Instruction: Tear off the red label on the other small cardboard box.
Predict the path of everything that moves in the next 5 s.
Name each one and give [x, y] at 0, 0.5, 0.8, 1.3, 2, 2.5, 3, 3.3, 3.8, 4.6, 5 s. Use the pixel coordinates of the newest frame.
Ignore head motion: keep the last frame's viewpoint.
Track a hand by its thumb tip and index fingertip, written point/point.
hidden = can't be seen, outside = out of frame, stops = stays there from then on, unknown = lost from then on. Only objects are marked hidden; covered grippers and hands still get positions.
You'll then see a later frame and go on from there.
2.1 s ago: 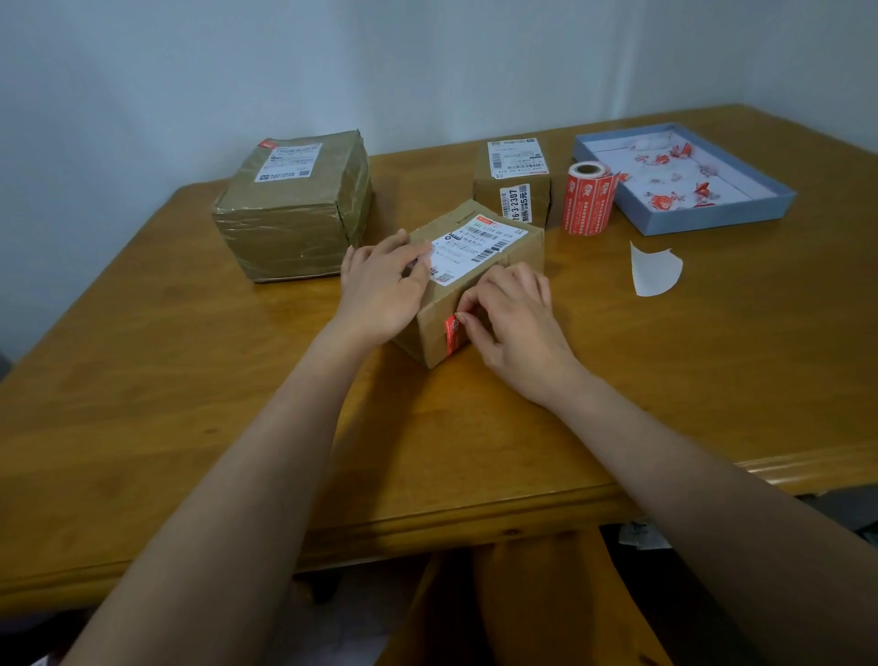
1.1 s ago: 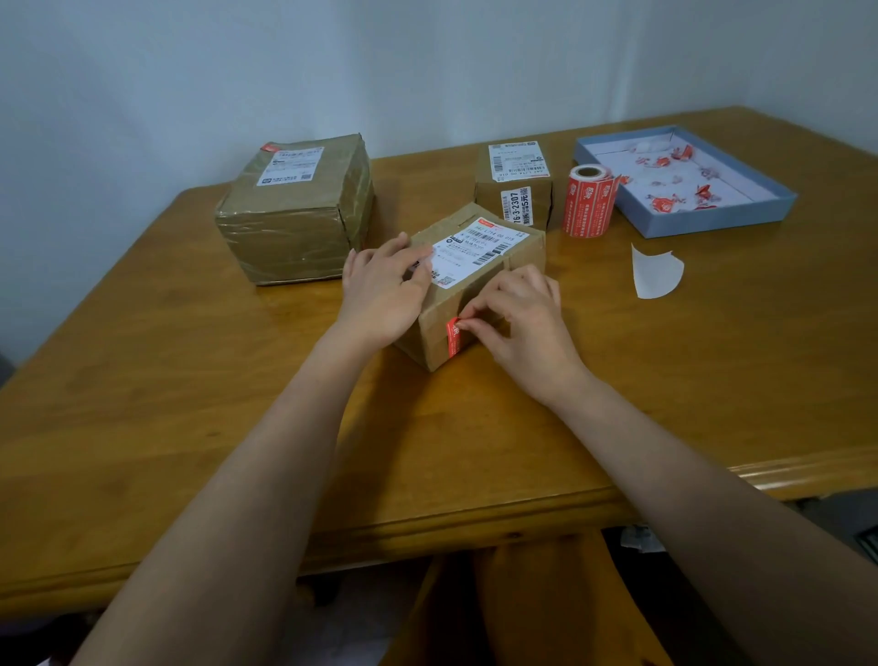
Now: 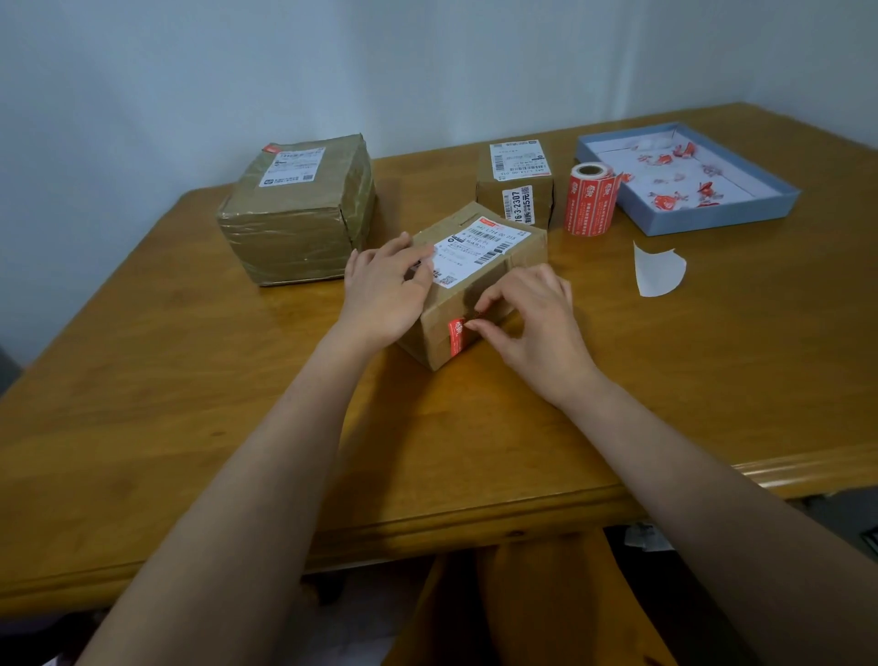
right hand: [466, 320]/[475, 307] [458, 327]/[460, 315] [462, 323]/[462, 320] [465, 320]/[464, 324] [471, 323]/[465, 327] [472, 326]/[468, 328] [473, 330]/[467, 331] [472, 331]/[468, 332] [474, 335]/[470, 336] [475, 330]/[479, 315] [461, 350]/[465, 328]

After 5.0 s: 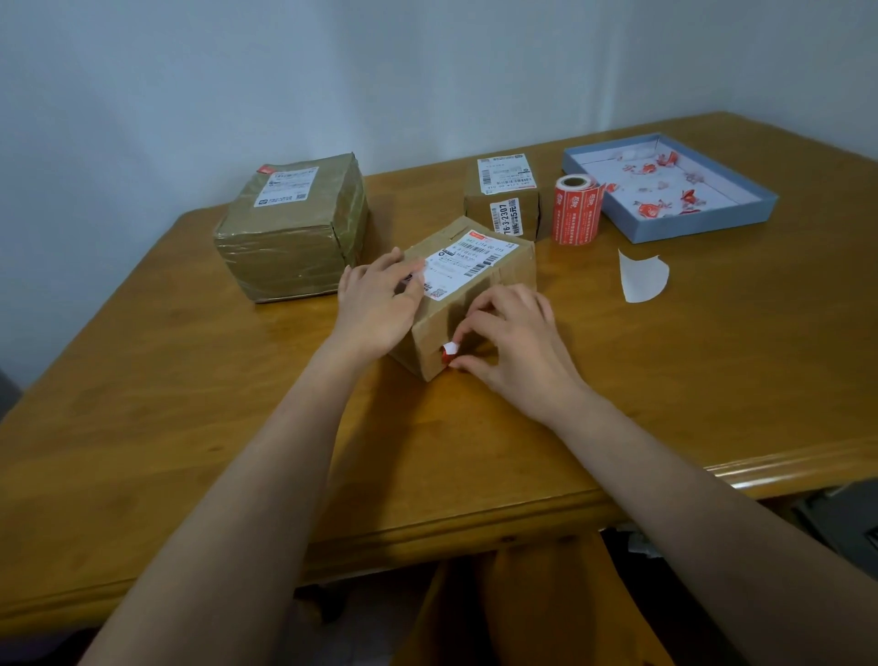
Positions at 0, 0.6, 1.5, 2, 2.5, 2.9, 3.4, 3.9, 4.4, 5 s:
left hand: [414, 269]/[422, 254] [415, 270]/[424, 255] [451, 269]/[425, 260] [457, 304]/[420, 256] [457, 303]/[421, 258] [453, 299]/[421, 258] [449, 295]/[423, 255] [448, 291]/[423, 251] [445, 286]/[423, 249] [438, 281]/[423, 249]
right hand: [452, 360]/[456, 338] [463, 353]/[464, 351] [461, 362]/[467, 362] [465, 362]/[470, 361] [464, 361]/[470, 363] [463, 364]/[468, 365] [462, 363]/[467, 364] [460, 361]/[469, 361] [461, 361]/[469, 367] [460, 367]/[469, 372]

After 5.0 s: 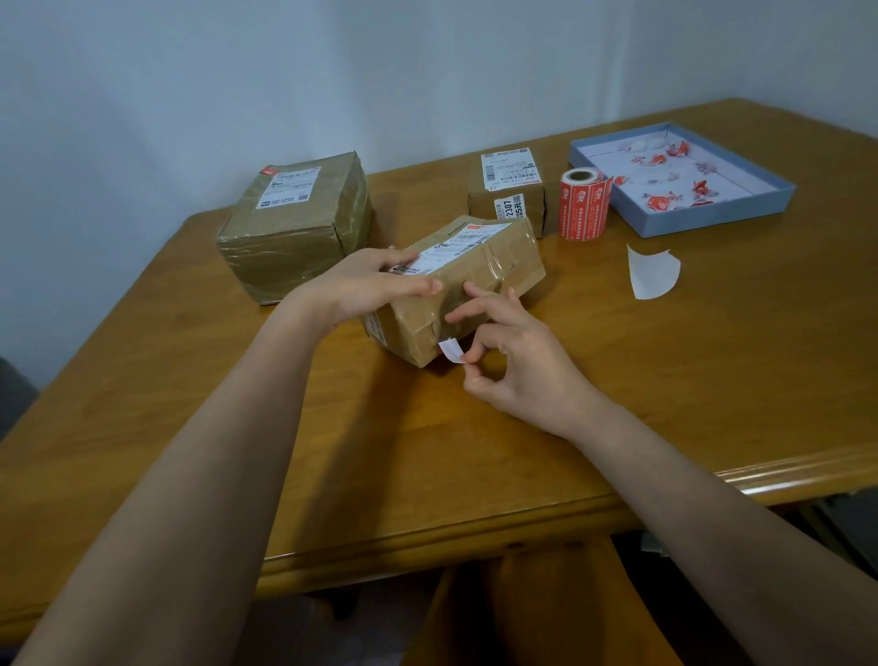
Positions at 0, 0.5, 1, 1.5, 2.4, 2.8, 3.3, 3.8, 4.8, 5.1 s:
small flat cardboard box: [456, 284] [453, 282] [452, 281] [450, 278] [432, 285] [435, 281] stops
red label with white back: [451, 350] [449, 343] [448, 341] [438, 323] [410, 283] [418, 286] stops
left hand: [440, 281]/[425, 249] [440, 277]/[425, 252] [433, 273]/[425, 255] [429, 273]/[426, 254] [375, 254]/[390, 259] [374, 251]/[396, 247] [396, 260]/[412, 263] stops
right hand: [463, 369]/[473, 374] [466, 362]/[477, 364] [465, 355]/[473, 356] [466, 334]/[449, 291] [455, 320]/[456, 278] [433, 318]/[434, 295] [435, 311]/[436, 290] [431, 309]/[432, 293] [434, 306]/[434, 293] [431, 301]/[438, 303]

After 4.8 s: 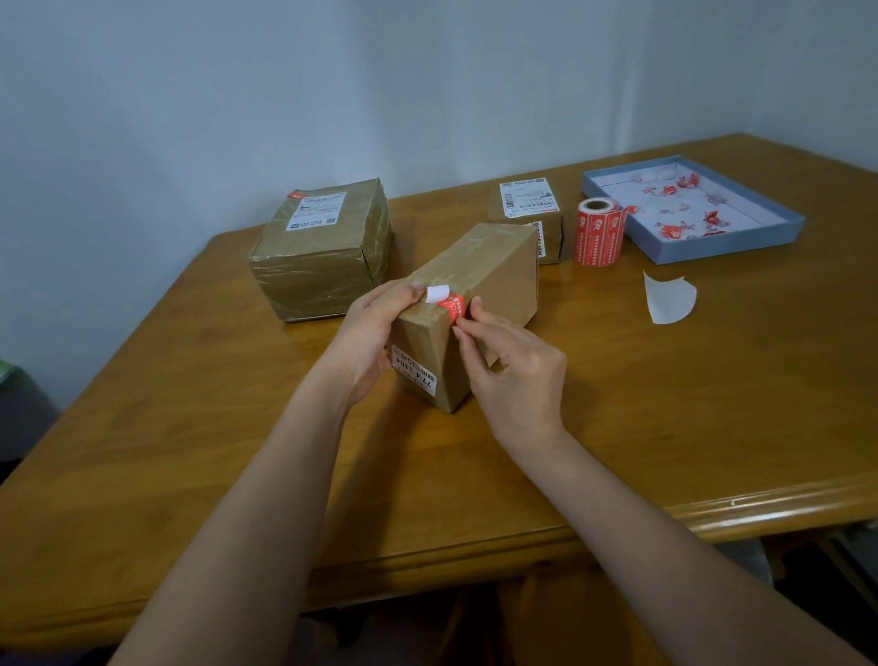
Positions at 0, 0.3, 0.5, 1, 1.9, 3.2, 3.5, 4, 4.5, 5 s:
right hand: [463, 326]/[463, 314] [460, 321]/[466, 324] [463, 317]/[466, 329] [466, 319]/[466, 321] [460, 332]/[464, 329] [463, 327]/[474, 305] [455, 331]/[468, 322] [459, 333]/[460, 324] [456, 335]/[456, 328] [457, 337]/[456, 330]

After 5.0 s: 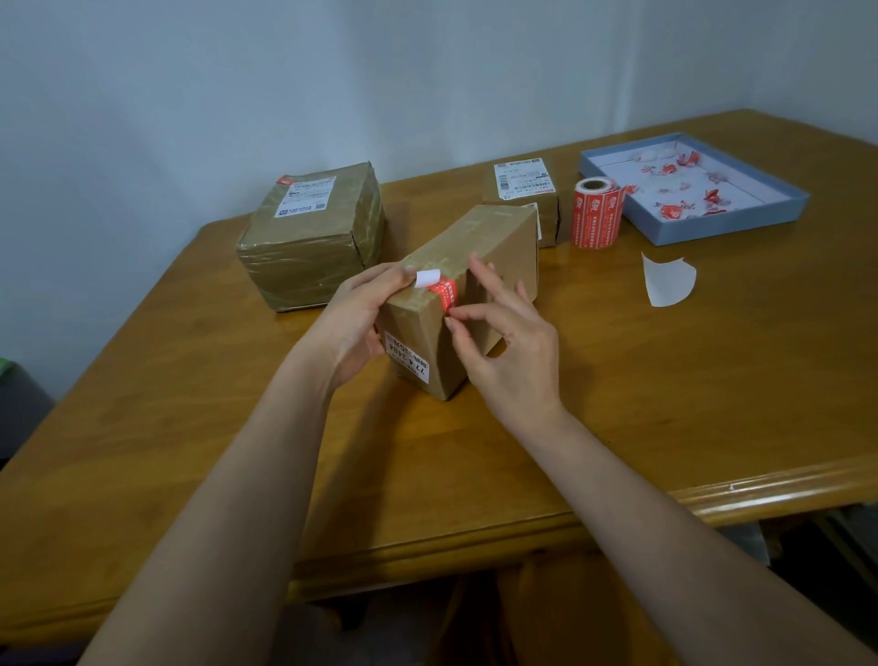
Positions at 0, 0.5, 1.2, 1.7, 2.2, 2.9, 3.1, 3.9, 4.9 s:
right hand: [450, 324]/[449, 317] [450, 321]/[449, 318] [456, 318]/[460, 319] [461, 322]/[465, 310] [456, 318]/[459, 318] [465, 309]/[468, 316] [462, 314]/[463, 313] [463, 313]/[467, 313] [467, 307]/[473, 296]

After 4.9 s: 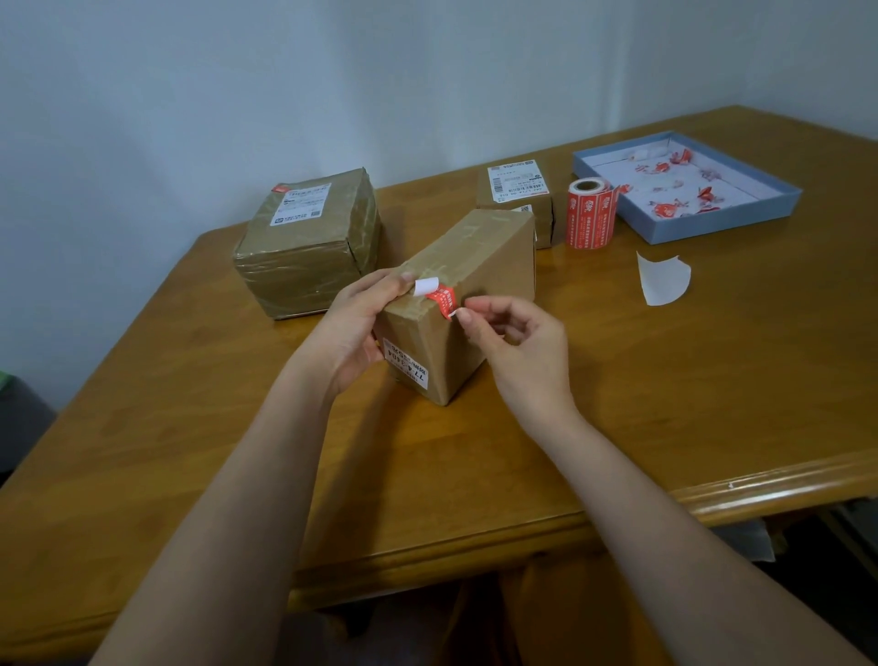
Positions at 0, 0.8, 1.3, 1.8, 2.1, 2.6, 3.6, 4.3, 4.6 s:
right hand: [462, 311]/[468, 299] [458, 303]/[459, 302] [439, 311]/[440, 321] [443, 314]/[444, 317] [445, 314]/[451, 316] [451, 313]/[456, 313] [483, 285]/[467, 314] [461, 295]/[454, 296] [459, 283]/[455, 287]

